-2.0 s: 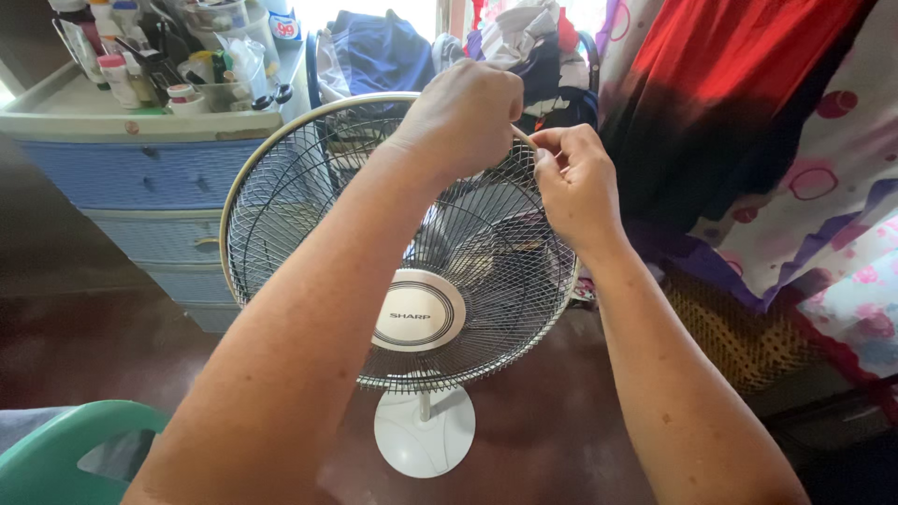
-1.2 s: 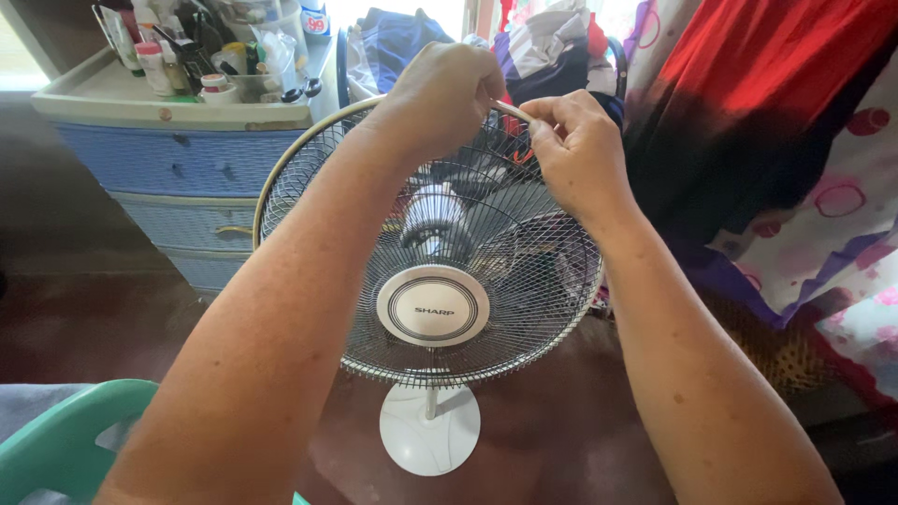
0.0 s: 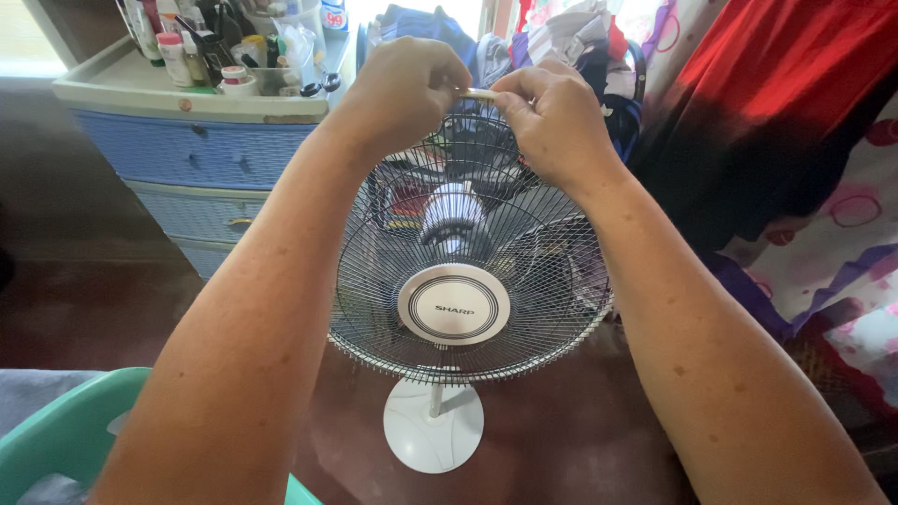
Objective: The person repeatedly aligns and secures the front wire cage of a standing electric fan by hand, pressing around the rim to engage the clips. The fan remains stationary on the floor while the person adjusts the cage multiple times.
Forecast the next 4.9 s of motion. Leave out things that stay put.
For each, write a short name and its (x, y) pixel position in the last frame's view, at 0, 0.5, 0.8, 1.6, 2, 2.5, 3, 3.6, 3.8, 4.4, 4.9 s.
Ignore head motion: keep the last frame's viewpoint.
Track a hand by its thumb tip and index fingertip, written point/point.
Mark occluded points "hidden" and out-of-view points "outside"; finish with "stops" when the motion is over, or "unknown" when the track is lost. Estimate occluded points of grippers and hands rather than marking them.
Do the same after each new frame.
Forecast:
round wire fan cage with beige rim: (450, 250) (453, 249) (454, 248) (453, 247) (454, 249) (455, 253) (458, 242) (471, 237) (475, 226) stops
left hand: (449, 86)/(462, 84) (423, 92)/(436, 87) (452, 89)/(465, 84) (462, 81)/(474, 76) (471, 78)/(477, 70) (477, 148)/(482, 94) (454, 329)/(452, 304) (429, 384)/(425, 362) (430, 373)/(428, 348) (429, 368)/(427, 346) (434, 362)/(432, 340)
right hand: (500, 96)/(498, 91) (518, 102)/(504, 92) (491, 98)/(489, 84) (499, 91)/(497, 79) (484, 100)/(491, 74) (478, 168)/(490, 103) (474, 326)/(473, 303) (474, 388)/(476, 368) (474, 377)/(476, 350) (472, 374)/(473, 353) (472, 363)/(470, 351)

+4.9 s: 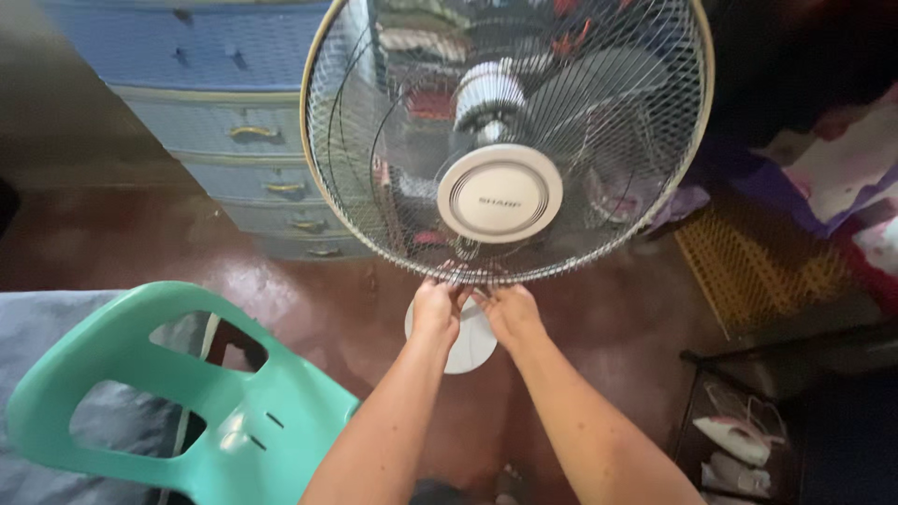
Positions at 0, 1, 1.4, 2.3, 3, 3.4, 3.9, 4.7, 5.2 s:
left hand: (454, 280)/(452, 259) (447, 281)/(444, 264) (434, 284)/(429, 268) (446, 285)/(442, 267) (429, 282)/(420, 265) (426, 283)/(417, 263) (408, 275)/(402, 258) (436, 283)/(430, 269) (443, 285)/(437, 267)
right hand: (493, 283)/(491, 270) (492, 293)/(492, 272) (493, 292)/(496, 265) (487, 295)/(491, 272) (503, 288)/(508, 265) (508, 287)/(511, 269) (514, 286)/(521, 265) (503, 291)/(508, 268) (495, 294)/(494, 275)

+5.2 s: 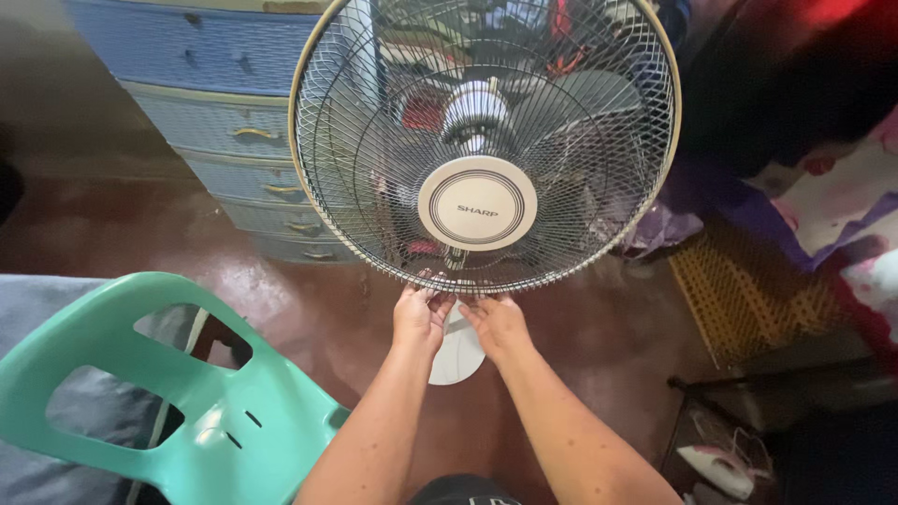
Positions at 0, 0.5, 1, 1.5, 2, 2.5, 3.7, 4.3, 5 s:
round wire fan cage with beige rim: (481, 139) (497, 146) (493, 145) (477, 151) (478, 151) (478, 155) (477, 160) (483, 137) (474, 153)
left hand: (431, 289)/(426, 271) (433, 287)/(432, 269) (434, 291)/(431, 274) (413, 291)/(408, 275) (402, 291)/(398, 274) (387, 283)/(386, 270) (447, 304)/(452, 294) (510, 89)/(514, 70) outside
right hand: (482, 300)/(482, 282) (481, 302)/(484, 279) (487, 301)/(490, 278) (489, 298)/(495, 278) (495, 293)/(497, 280) (501, 295)/(506, 281) (468, 315)/(471, 300) (525, 93)/(527, 77) outside

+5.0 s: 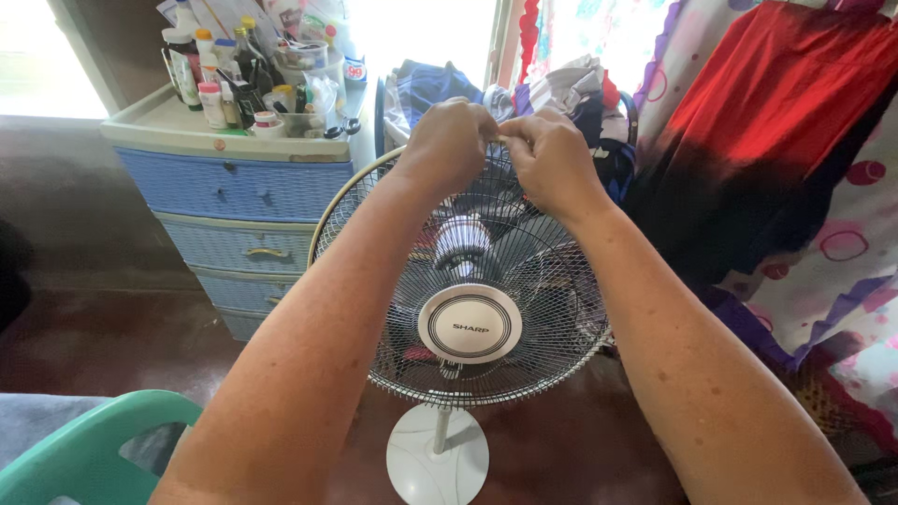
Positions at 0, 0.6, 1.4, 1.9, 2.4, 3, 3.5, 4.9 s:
left hand: (481, 133)/(493, 133) (479, 125)/(487, 120) (423, 133)/(429, 121) (420, 135)/(431, 129) stops
right hand: (511, 137)/(504, 127) (501, 136)/(497, 130) (468, 137)/(459, 131) (452, 135)/(449, 131) (445, 138)/(448, 131) (445, 136)/(447, 131) (480, 140)/(483, 129) (484, 137)/(482, 133)

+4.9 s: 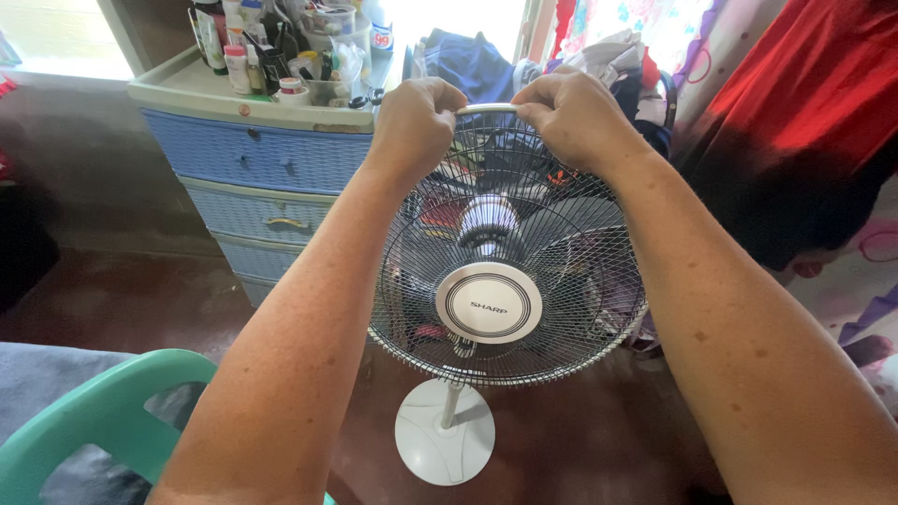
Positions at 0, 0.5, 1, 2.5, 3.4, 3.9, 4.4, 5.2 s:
left hand: (447, 109)/(460, 103) (445, 110)/(459, 102) (446, 109)/(461, 101) (402, 130)/(415, 123) (381, 149)/(391, 140) (373, 155)/(381, 147) (359, 172)/(369, 164) (346, 188)/(357, 180)
right hand: (520, 110)/(518, 107) (515, 111)/(510, 105) (473, 109)/(472, 102) (440, 120)/(440, 118) (421, 128)/(419, 125) (404, 140)/(404, 134) (402, 140)/(396, 136) (383, 163)/(378, 156)

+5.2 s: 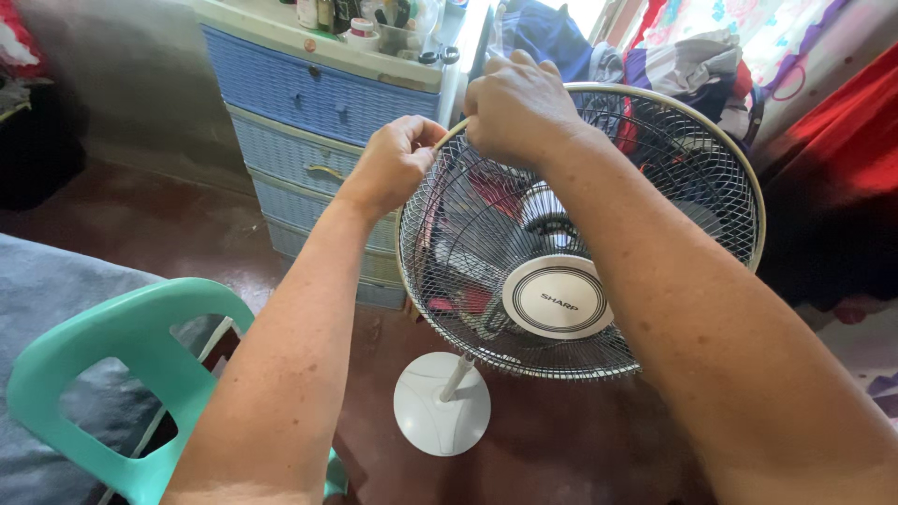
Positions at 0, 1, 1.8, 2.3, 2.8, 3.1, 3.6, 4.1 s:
left hand: (432, 148)/(444, 142) (419, 173)/(431, 160) (412, 206)/(419, 191) (411, 222)/(417, 205) (408, 233)/(411, 217) (409, 244)/(408, 230) (407, 254)/(408, 241) (409, 262)/(406, 247)
right hand: (480, 129)/(473, 121) (459, 143)/(460, 138) (440, 155)/(448, 147) (427, 184)/(432, 173) (414, 193)/(423, 193) (411, 201)/(420, 199) (400, 224)/(406, 217) (404, 322)/(396, 330)

